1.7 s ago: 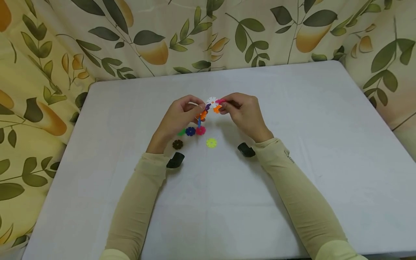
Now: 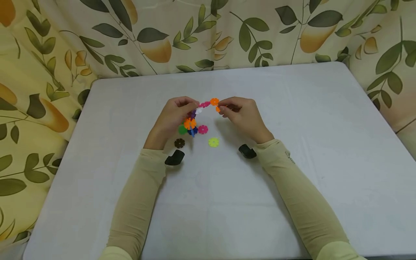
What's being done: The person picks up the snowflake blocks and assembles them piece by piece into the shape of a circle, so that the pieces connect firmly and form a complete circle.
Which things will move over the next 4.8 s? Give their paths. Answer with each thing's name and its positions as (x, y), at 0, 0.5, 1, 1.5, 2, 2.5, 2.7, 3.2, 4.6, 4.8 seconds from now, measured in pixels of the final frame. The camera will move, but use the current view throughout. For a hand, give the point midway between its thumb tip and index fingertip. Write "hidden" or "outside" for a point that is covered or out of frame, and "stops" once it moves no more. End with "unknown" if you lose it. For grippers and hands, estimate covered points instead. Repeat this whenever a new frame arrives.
multicolored snowflake block chain: (194, 116) (188, 113) (185, 112) (188, 116) (197, 121) stops
orange snowflake block: (219, 109) (219, 109) (219, 109) (222, 110) (230, 111) (222, 111) (221, 113) (219, 113) stops
left hand: (206, 105) (198, 102) (194, 101) (199, 104) (205, 111) (212, 114) (213, 114) (214, 114) (219, 113) (217, 112)
right hand: (227, 108) (231, 106) (230, 107) (232, 110) (239, 111) (231, 110) (229, 112) (227, 112) (227, 109) (227, 108)

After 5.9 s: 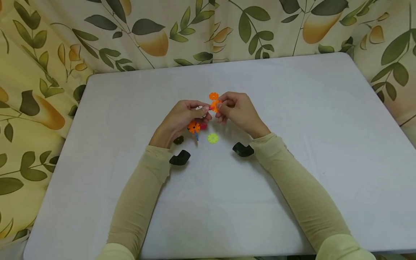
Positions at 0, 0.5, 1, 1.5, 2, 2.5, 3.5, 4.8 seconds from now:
multicolored snowflake block chain: (197, 120) (194, 118) (191, 113) (183, 110) (186, 112) (189, 116) (196, 123) (195, 123)
orange snowflake block: (215, 106) (212, 103) (200, 92) (192, 89) (195, 95) (196, 100) (205, 108) (207, 110)
yellow-green snowflake block: (213, 138) (213, 138) (213, 138) (213, 138) (212, 138) (217, 128) (218, 107) (215, 108)
left hand: (217, 110) (214, 107) (204, 99) (196, 92) (200, 94) (203, 100) (212, 108) (214, 109)
right hand: (224, 107) (227, 101) (222, 119) (219, 135) (220, 137) (224, 130) (226, 111) (223, 110)

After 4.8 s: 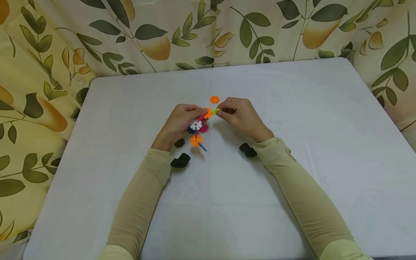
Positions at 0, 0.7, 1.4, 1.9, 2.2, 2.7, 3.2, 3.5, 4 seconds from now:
multicolored snowflake block chain: (196, 126) (195, 124) (194, 125) (188, 123) (185, 122) (185, 121) (186, 122) (188, 123) (199, 128)
orange snowflake block: (208, 113) (207, 111) (206, 112) (198, 110) (193, 107) (192, 107) (192, 108) (192, 109) (204, 114)
yellow-green snowflake block: (216, 111) (215, 108) (214, 109) (205, 107) (199, 103) (197, 101) (197, 102) (196, 102) (208, 107)
pink snowflake block: (204, 129) (204, 129) (204, 129) (204, 129) (204, 129) (204, 129) (206, 128) (215, 125) (227, 109)
left hand: (215, 112) (213, 109) (212, 110) (207, 106) (200, 102) (199, 100) (199, 101) (200, 103) (214, 108)
right hand: (224, 113) (223, 111) (221, 113) (220, 111) (218, 115) (210, 128) (214, 128) (223, 123) (235, 107)

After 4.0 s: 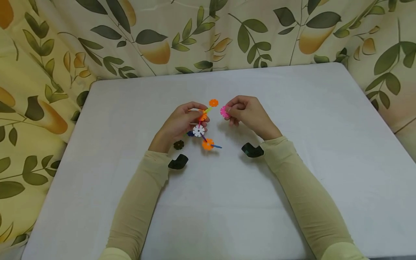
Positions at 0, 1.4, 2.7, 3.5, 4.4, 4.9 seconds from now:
multicolored snowflake block chain: (198, 130) (198, 131) (191, 130) (165, 121) (170, 125) (183, 132)
orange snowflake block: (203, 117) (206, 119) (198, 117) (161, 108) (167, 112) (181, 119)
yellow-green snowflake block: (207, 110) (213, 115) (206, 112) (165, 99) (171, 104) (186, 111)
pink snowflake block: (226, 112) (221, 114) (213, 111) (170, 92) (176, 96) (192, 106)
dark blue snowflake block: (191, 133) (191, 133) (191, 133) (191, 133) (198, 131) (216, 119)
left hand: (213, 111) (219, 114) (214, 109) (174, 93) (182, 97) (198, 106)
right hand: (233, 110) (229, 112) (222, 109) (207, 127) (210, 128) (226, 118)

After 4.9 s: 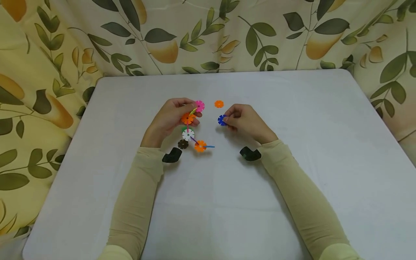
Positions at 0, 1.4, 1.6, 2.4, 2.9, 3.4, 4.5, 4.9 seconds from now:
multicolored snowflake block chain: (188, 131) (198, 136) (198, 137) (201, 139) (191, 133) (179, 127) (169, 125) (172, 126)
orange snowflake block: (187, 118) (198, 125) (199, 126) (198, 130) (187, 125) (174, 120) (162, 117) (166, 119)
yellow-green snowflake block: (193, 111) (204, 118) (205, 119) (204, 122) (189, 116) (174, 111) (163, 108) (167, 109)
pink snowflake block: (199, 106) (210, 114) (211, 115) (209, 118) (194, 111) (178, 105) (167, 102) (172, 103)
dark blue snowflake block: (222, 120) (218, 114) (218, 115) (214, 115) (199, 104) (181, 98) (171, 94) (176, 96)
teal green snowflake block: (186, 121) (186, 121) (186, 121) (186, 121) (186, 121) (186, 121) (186, 121) (197, 121)
left hand: (205, 106) (217, 114) (218, 114) (217, 114) (201, 104) (183, 98) (173, 94) (179, 95)
right hand: (231, 120) (225, 118) (225, 118) (222, 117) (232, 108) (229, 108) (193, 122) (205, 120)

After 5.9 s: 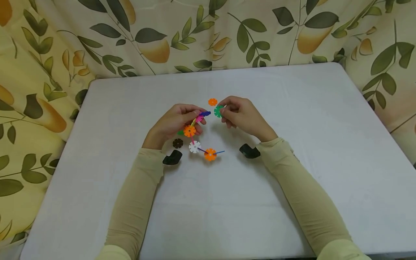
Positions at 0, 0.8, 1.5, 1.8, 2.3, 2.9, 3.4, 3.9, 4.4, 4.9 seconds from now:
orange snowflake block: (190, 131) (193, 134) (196, 135) (195, 134) (191, 135) (191, 139) (188, 142) (186, 143) (186, 144) (189, 145)
yellow-green snowflake block: (194, 123) (196, 127) (199, 128) (197, 126) (194, 127) (192, 131) (187, 134) stops
pink snowflake block: (199, 118) (203, 122) (204, 123) (203, 122) (198, 122) (193, 125) (186, 126) (183, 126) (183, 128) (187, 129)
dark blue snowflake block: (205, 114) (209, 115) (211, 116) (210, 115) (206, 116) (199, 119) (192, 119) (188, 120) (188, 121) (191, 122)
teal green snowflake block: (219, 111) (215, 113) (216, 113) (215, 112) (212, 113) (206, 113) (196, 114) (192, 114) (193, 115) (196, 116)
left hand: (211, 113) (216, 116) (217, 117) (217, 115) (217, 114) (210, 114) (200, 115) (198, 115) (198, 115) (200, 117)
right hand: (226, 111) (223, 113) (222, 114) (221, 113) (219, 112) (225, 110) (230, 100) (222, 99) (221, 101) (228, 104)

